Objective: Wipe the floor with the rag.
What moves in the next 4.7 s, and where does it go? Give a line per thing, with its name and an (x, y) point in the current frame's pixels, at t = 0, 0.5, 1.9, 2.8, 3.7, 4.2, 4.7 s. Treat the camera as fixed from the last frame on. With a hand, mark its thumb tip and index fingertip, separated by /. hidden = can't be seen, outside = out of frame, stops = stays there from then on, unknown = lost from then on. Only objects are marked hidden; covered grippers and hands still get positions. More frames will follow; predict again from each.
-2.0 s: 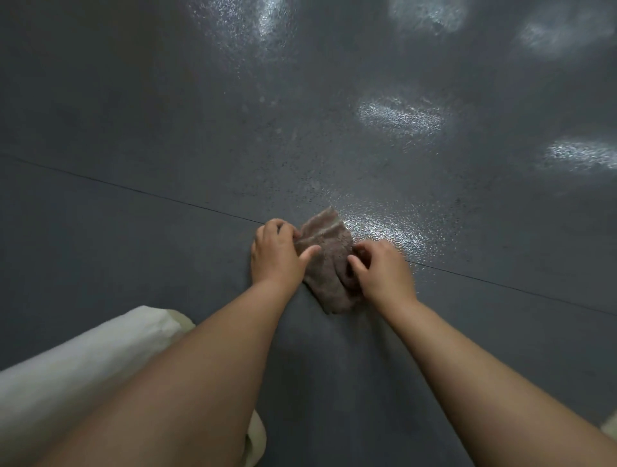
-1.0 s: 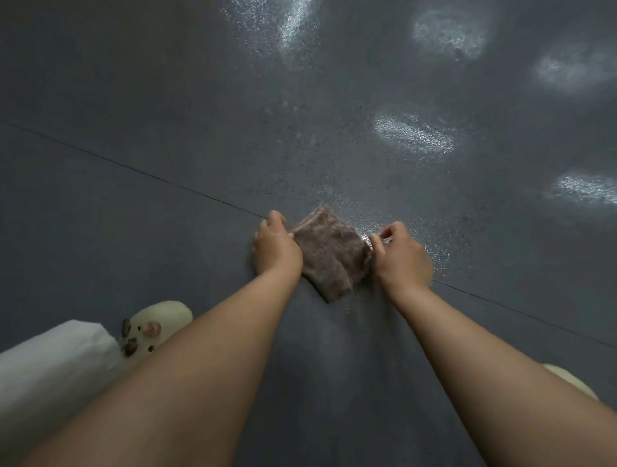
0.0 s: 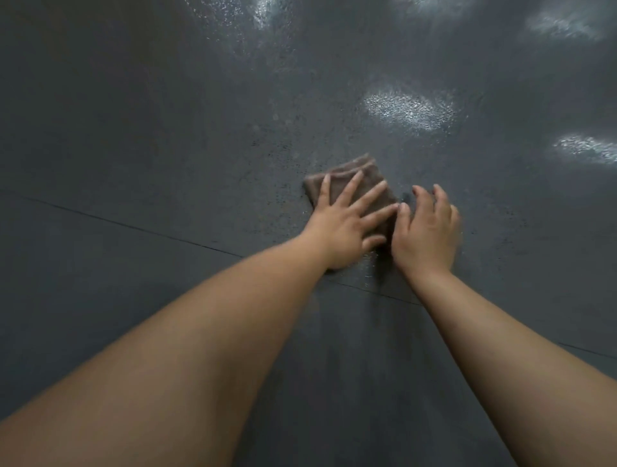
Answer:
brown rag: (351, 202) (259, 136) (132, 214) (179, 241) (331, 306) (165, 269) (156, 303)
left hand: (386, 234)/(398, 198) (293, 142)/(276, 109) (152, 217)/(120, 197) (196, 256)/(169, 225) (348, 349)/(348, 301) (186, 287)/(155, 260) (193, 311)/(155, 290)
right hand: (404, 203)/(419, 187) (381, 210)/(396, 180) (300, 256)/(316, 220) (315, 287)/(335, 251) (362, 317)/(374, 291) (324, 327)/(355, 285) (341, 320)/(356, 284)

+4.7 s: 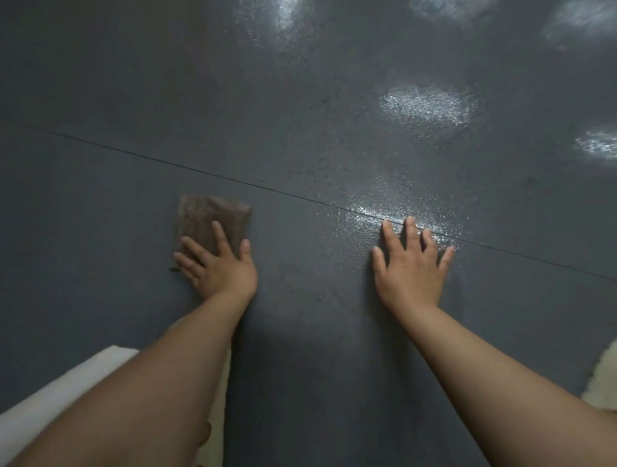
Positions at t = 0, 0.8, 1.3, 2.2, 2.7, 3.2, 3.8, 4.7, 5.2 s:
brown rag: (212, 231) (383, 259) (424, 179) (438, 247) (515, 250) (445, 267) (528, 358) (446, 267) outside
left hand: (243, 239)/(211, 222) (321, 240)/(317, 205) (341, 273)/(320, 207) (338, 274)/(318, 208) (337, 276)/(317, 208) (361, 286)/(355, 218) (521, 418)/(498, 301) (406, 372)/(382, 300) (406, 374)/(381, 300)
right hand: (375, 245)/(388, 216) (351, 282)/(353, 254) (382, 171)/(394, 144) (394, 246)/(407, 221) (481, 259)/(485, 230) (418, 301)/(418, 262) outside/(601, 410) (396, 290)/(393, 251) (570, 323)/(611, 304)

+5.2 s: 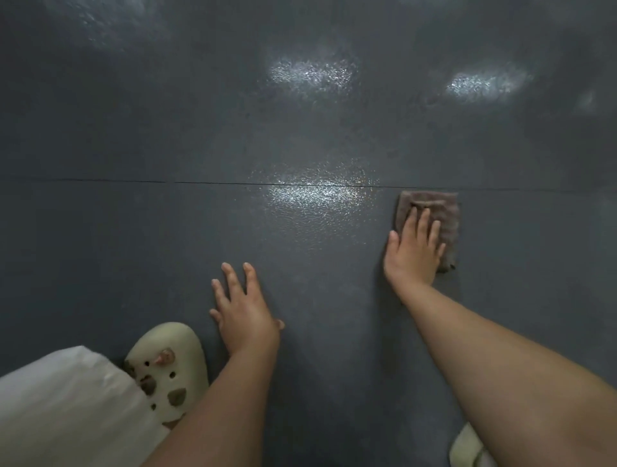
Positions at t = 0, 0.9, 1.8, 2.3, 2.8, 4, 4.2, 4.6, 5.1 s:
brown rag: (427, 227) (413, 279) (491, 263) (498, 217) (512, 183) (564, 367) (538, 382) (585, 317) (458, 373)
left hand: (278, 317)/(240, 260) (368, 300)/(364, 242) (447, 328)/(437, 254) (446, 302)/(445, 237) (442, 301)/(441, 239) (441, 363)/(449, 295) (431, 366)/(441, 298) (426, 366)/(437, 297) (404, 372)/(409, 309)
right hand: (393, 231)/(416, 208) (381, 310)/(379, 288) (457, 279)/(461, 248) (466, 230)/(468, 202) (483, 191)/(489, 165) (532, 353)/(548, 342) (506, 365)/(509, 355) (554, 301)/(574, 287) (422, 384)/(431, 356)

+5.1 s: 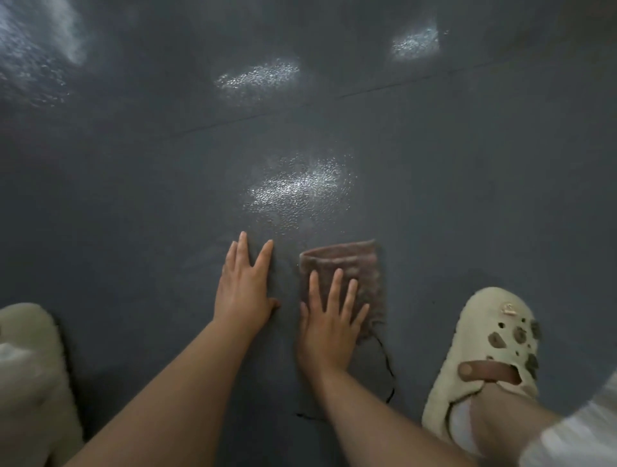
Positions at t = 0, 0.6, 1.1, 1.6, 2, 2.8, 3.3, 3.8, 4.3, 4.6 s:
brown rag: (341, 287) (343, 183) (292, 264) (303, 159) (252, 252) (227, 197) (203, 271) (193, 286) (148, 200) (123, 271)
left hand: (278, 297)/(266, 233) (252, 306)/(207, 244) (251, 305)/(207, 244) (250, 306)/(207, 245) (239, 312)/(183, 257) (172, 357)/(128, 295) (175, 353)/(122, 298) (122, 348)/(75, 293) (119, 357)/(68, 299) (114, 356)/(72, 298)
right hand: (302, 305)/(315, 278) (304, 189)/(313, 161) (276, 300)/(266, 272) (264, 167)/(268, 138) (231, 298)/(224, 272) (195, 214)/(193, 184) (177, 315)/(175, 283) (164, 323)/(160, 294) (118, 230)/(112, 199) (90, 317)/(85, 282)

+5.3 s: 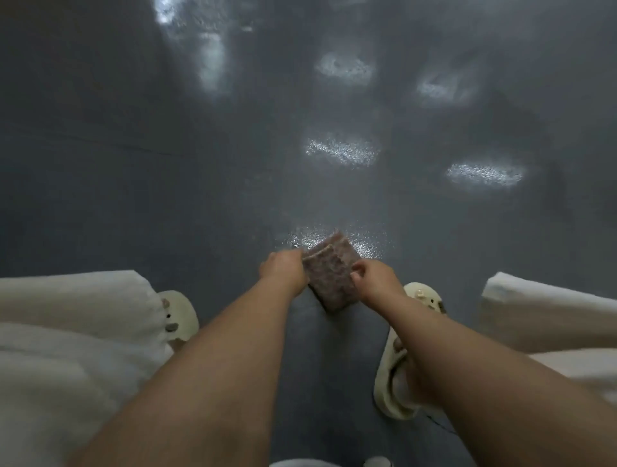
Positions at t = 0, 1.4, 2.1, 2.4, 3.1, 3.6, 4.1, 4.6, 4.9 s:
brown rag: (333, 271) (345, 261) (289, 236) (264, 219) (192, 189) (160, 168) (207, 189) (103, 256) (224, 243)
left hand: (301, 273)/(301, 254) (333, 226)/(333, 226) (307, 255)/(308, 235) (290, 228)/(281, 204) (217, 191)/(199, 176) (180, 169)/(165, 153) (231, 194)/(220, 174) (123, 244)/(93, 242) (248, 247)/(237, 237)
right hand: (355, 270)/(353, 270) (356, 264)/(366, 265) (339, 231)/(342, 214) (325, 213)/(329, 199) (274, 192)/(279, 181) (253, 199)/(261, 180) (255, 201)/(261, 180) (254, 229)/(260, 206) (261, 236)/(263, 216)

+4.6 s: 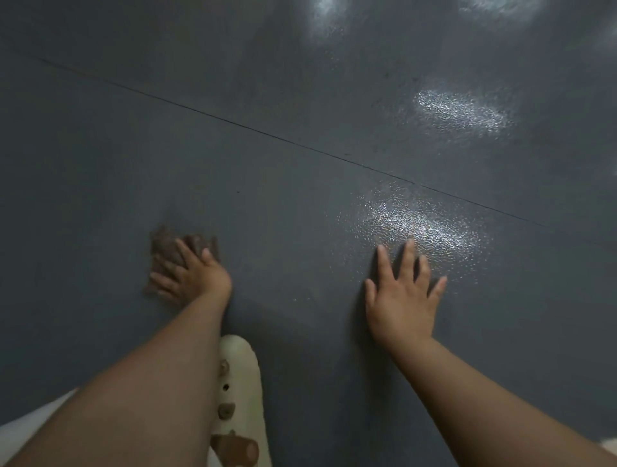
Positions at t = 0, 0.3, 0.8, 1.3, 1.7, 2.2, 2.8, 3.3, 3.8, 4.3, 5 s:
brown rag: (181, 264) (321, 280) (246, 259) (354, 323) (383, 353) (395, 317) (463, 225) (366, 200) (516, 241) (376, 299) (312, 287)
left hand: (204, 252)/(174, 243) (355, 299)/(339, 272) (266, 261)/(243, 236) (395, 355)/(376, 326) (342, 320)/(346, 288) (347, 283)/(331, 232) (349, 304)/(332, 230) (351, 301)/(321, 214) (350, 301)/(322, 223) (342, 294)/(318, 221) (273, 336)/(240, 271)
right hand: (369, 275)/(384, 239) (377, 289)/(384, 255) (378, 289)/(384, 256) (393, 272)/(390, 262) (398, 311)/(395, 289) (381, 322)/(384, 287) (432, 228)/(452, 197) (336, 211)/(337, 179) (488, 241)/(513, 217) (361, 326)/(356, 294) (287, 312)/(279, 279)

